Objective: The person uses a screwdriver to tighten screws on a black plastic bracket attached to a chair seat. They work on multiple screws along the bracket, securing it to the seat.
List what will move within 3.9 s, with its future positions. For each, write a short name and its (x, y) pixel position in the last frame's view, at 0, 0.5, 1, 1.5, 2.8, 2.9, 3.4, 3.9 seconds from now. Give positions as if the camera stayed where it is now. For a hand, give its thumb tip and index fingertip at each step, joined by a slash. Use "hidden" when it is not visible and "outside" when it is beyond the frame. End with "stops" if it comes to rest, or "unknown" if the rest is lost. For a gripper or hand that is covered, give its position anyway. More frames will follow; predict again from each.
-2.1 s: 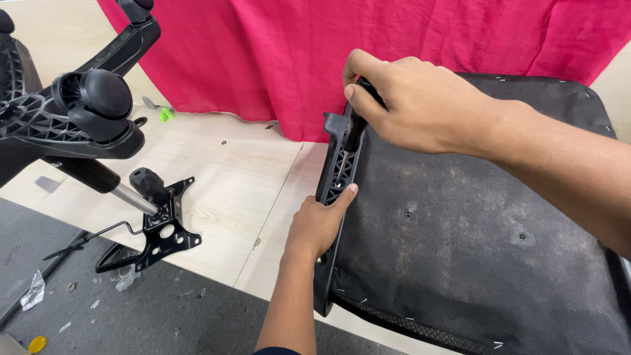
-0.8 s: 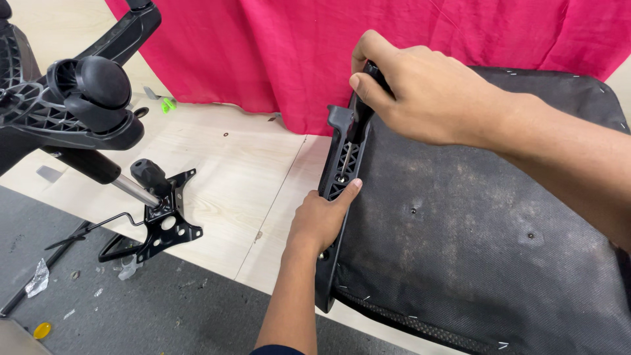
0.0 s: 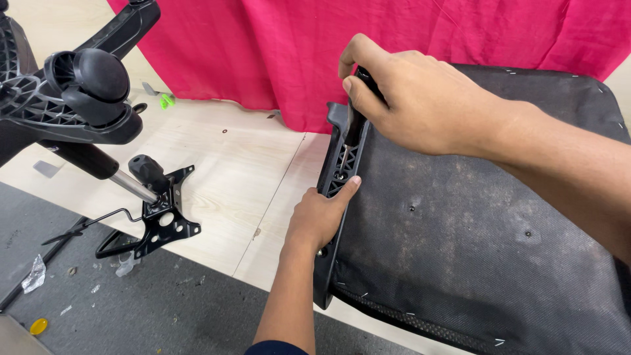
black-handled screwdriver: (355, 122) (359, 119) (376, 126) (357, 125) (373, 124) (374, 125) (365, 129) (361, 132)
right hand: (352, 82)/(355, 79) (354, 81)/(358, 72) (384, 93)/(387, 87) (347, 87)/(352, 80) (377, 83)/(382, 81) (377, 79)/(390, 79) (362, 95)/(369, 85) (361, 105)/(380, 100)

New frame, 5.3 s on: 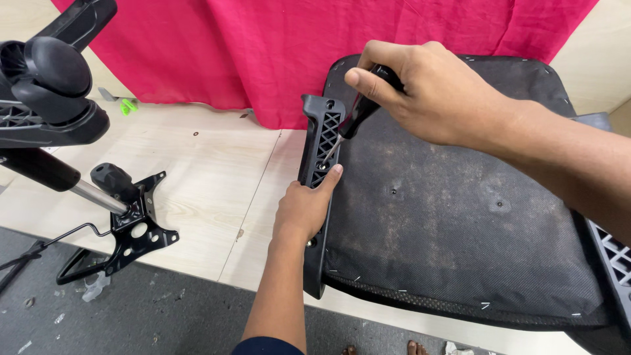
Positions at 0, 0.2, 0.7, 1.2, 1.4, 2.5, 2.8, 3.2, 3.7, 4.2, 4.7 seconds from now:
black-handled screwdriver: (357, 116) (358, 116) (356, 127) (354, 121) (361, 120) (365, 121) (368, 119) (372, 122) (358, 120) (351, 121) (358, 117)
right hand: (355, 79)/(367, 85) (369, 84)/(368, 70) (364, 109)/(372, 83) (357, 101)/(359, 84) (369, 93)/(374, 82) (375, 92)/(383, 77) (374, 81)/(382, 78) (383, 88)/(388, 84) (357, 87)/(364, 71) (351, 84)/(359, 82) (352, 79)/(363, 74)

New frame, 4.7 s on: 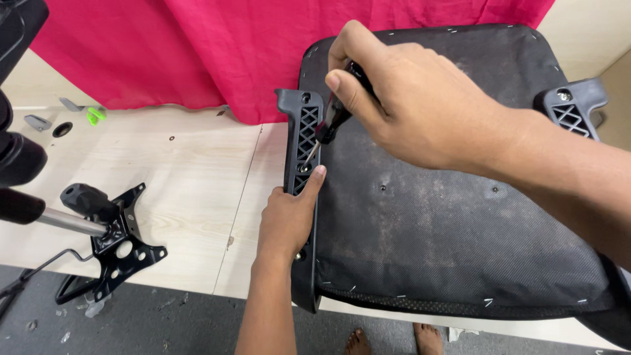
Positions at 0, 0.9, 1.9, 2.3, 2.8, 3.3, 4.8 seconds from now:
black-handled screwdriver: (332, 118) (330, 116) (325, 121) (329, 115) (325, 122) (316, 119) (322, 116)
right hand: (320, 76)/(333, 67) (325, 83)/(329, 51) (328, 91)/(343, 88) (335, 78)/(347, 72) (323, 88)/(333, 92) (297, 76)/(306, 65) (315, 76)/(334, 79)

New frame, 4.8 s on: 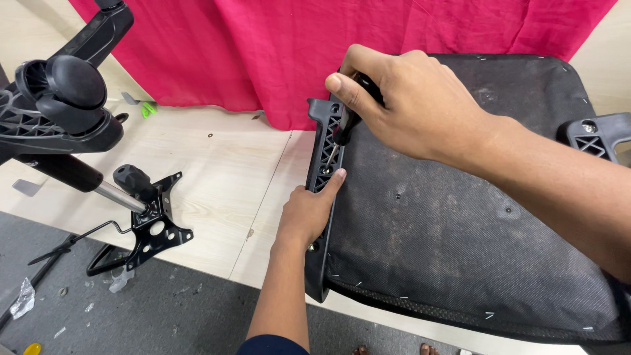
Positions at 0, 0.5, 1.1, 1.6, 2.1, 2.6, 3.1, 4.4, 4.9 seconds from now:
black-handled screwdriver: (346, 124) (357, 122) (363, 121) (344, 123) (339, 124) (347, 120) (358, 119) (327, 105) (333, 103)
silver screw: (325, 171) (327, 172) (328, 173) (326, 171) (324, 171) (325, 171) (326, 173) (327, 163) (335, 158)
left hand: (345, 173)/(314, 201) (346, 174)/(317, 204) (348, 175)/(314, 204) (346, 172)/(315, 202) (345, 171)/(316, 201) (346, 171)/(316, 200) (345, 172)/(316, 202) (338, 169)/(324, 194) (332, 173)/(335, 197)
right hand: (344, 88)/(361, 93) (353, 78)/(359, 84) (372, 89)/(371, 68) (340, 96)/(346, 80) (336, 97)/(358, 99) (338, 84)/(352, 86) (356, 85)/(361, 63) (320, 89)/(302, 18) (325, 89)/(308, 24)

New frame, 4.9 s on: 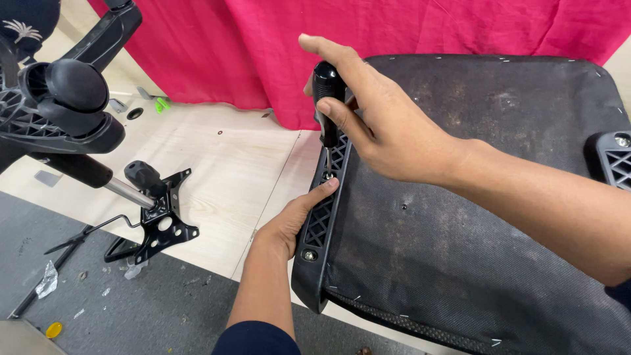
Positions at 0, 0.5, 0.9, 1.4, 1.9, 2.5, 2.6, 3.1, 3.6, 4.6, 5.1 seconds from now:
black-handled screwdriver: (328, 120) (325, 126) (318, 125) (321, 137) (369, 117) (414, 147) (410, 149) (406, 155) (407, 158) (404, 164) (403, 166)
silver screw: (329, 177) (322, 180) (316, 184) (314, 188) (320, 185) (324, 176) hidden hidden hidden hidden hidden
left hand: (334, 183)/(338, 205) (333, 184)/(340, 204) (329, 184)/(337, 208) (333, 184)/(335, 207) (329, 187)/(294, 179) (324, 185)/(323, 176) (327, 180)/(323, 175) (321, 173)/(315, 174) (326, 171)/(313, 183) (320, 176)/(321, 175) (317, 172)/(317, 167)
right hand: (320, 106)/(302, 39) (322, 98)/(299, 62) (320, 102)/(296, 51) (307, 125)/(300, 83) (394, 71)/(394, 31) (450, 102)/(445, 99) (445, 106)/(440, 103) (443, 112)/(439, 107) (444, 116)/(441, 111) (438, 120)/(435, 116) (438, 121)/(433, 117)

